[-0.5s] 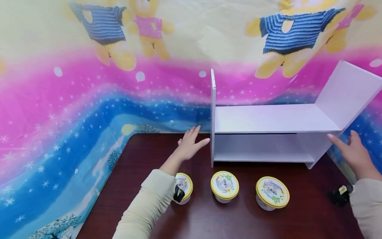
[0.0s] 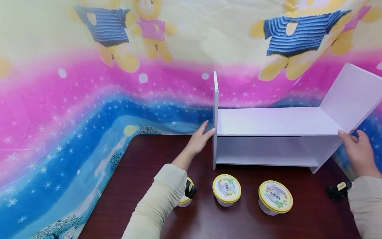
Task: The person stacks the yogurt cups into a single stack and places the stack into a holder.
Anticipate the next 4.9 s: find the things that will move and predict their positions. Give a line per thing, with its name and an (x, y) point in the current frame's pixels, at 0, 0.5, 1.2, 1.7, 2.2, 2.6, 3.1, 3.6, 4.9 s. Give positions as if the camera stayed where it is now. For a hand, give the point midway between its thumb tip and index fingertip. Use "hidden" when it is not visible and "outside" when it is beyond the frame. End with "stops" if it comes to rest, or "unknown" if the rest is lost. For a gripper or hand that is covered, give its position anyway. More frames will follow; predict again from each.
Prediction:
white two-tier shelf: (279, 131) (279, 131) (278, 131) (262, 131) (246, 132) (236, 132) (226, 132) stops
left hand: (214, 124) (219, 119) (215, 115) (202, 115) (187, 116) (179, 117) (170, 119) (168, 119) (166, 138)
right hand: (355, 132) (347, 127) (352, 124) unknown

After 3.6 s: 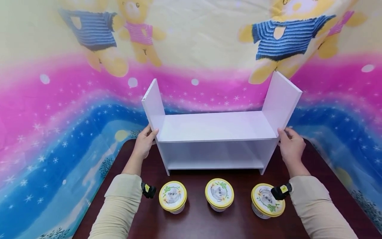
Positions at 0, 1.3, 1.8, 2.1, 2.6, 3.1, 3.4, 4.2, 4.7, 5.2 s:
left hand: (158, 124) (156, 143) (155, 165) (156, 178) (159, 193) (166, 202) (168, 203) (174, 200) stops
right hand: (285, 127) (285, 139) (282, 155) (281, 166) (279, 178) (277, 191) (276, 198) (276, 201) (275, 201) (274, 198)

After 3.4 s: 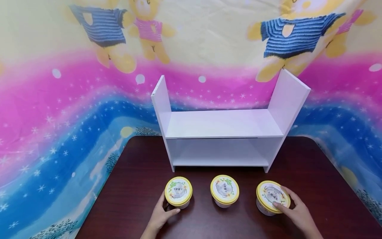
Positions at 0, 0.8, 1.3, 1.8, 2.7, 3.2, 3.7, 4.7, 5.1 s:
yogurt cup with yellow lid: (272, 199) (273, 199) (273, 198) (271, 195) (256, 183) (239, 177) (219, 176) (190, 178) (184, 180)
left hand: (174, 199) (180, 196) stops
right hand: (281, 195) (281, 198) (280, 198) (280, 195) (266, 184) (248, 177) (228, 176) (197, 175) (191, 177)

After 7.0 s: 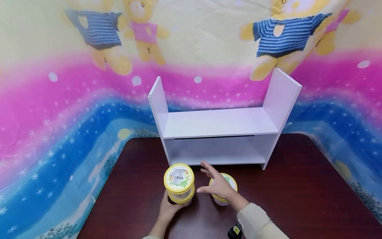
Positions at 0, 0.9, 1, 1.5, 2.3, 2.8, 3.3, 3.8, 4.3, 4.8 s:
yogurt cup with yellow lid: (224, 189) (224, 189) (224, 189) (221, 187) (222, 186) (222, 186) (220, 184) (216, 181) (211, 174) (203, 165)
right hand: (202, 175) (223, 177) (225, 179) (227, 185) (228, 189) (228, 189) (227, 186) (224, 182) (220, 174) (214, 166)

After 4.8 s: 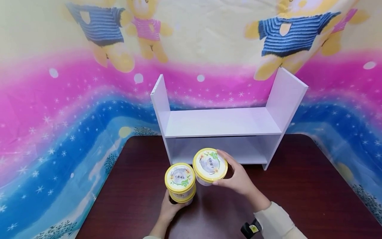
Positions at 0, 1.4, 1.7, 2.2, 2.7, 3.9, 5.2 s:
yogurt cup with yellow lid: (210, 167) (185, 165) (182, 166) (178, 167) stops
yogurt cup with yellow lid: (180, 180) (179, 185) (180, 187) stops
right hand: (217, 167) (193, 163) (190, 163) (185, 164) (185, 163) (217, 156) (295, 125)

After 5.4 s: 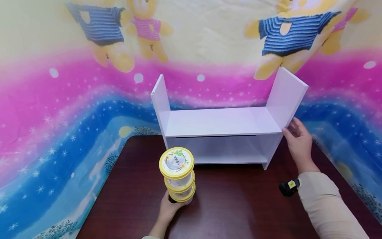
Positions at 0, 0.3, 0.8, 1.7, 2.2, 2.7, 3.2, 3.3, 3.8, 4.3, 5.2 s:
yogurt cup with yellow lid: (181, 197) (181, 197) (184, 194) (199, 188) (205, 173) (211, 150) (212, 132) (213, 129) (213, 121) (213, 116) (214, 115)
yogurt cup with yellow lid: (177, 167) (177, 167) (182, 164) (197, 151) (208, 132) (214, 103) (215, 78) (215, 75) (215, 70) (217, 68) (218, 67)
yogurt cup with yellow lid: (180, 187) (180, 187) (183, 184) (198, 175) (206, 159) (212, 134) (213, 112) (213, 109) (213, 101) (215, 97) (216, 95)
left hand: (184, 194) (183, 193) (186, 191) (199, 184) (205, 169) (212, 148) (214, 129) (214, 126) (214, 119) (215, 115) (216, 113)

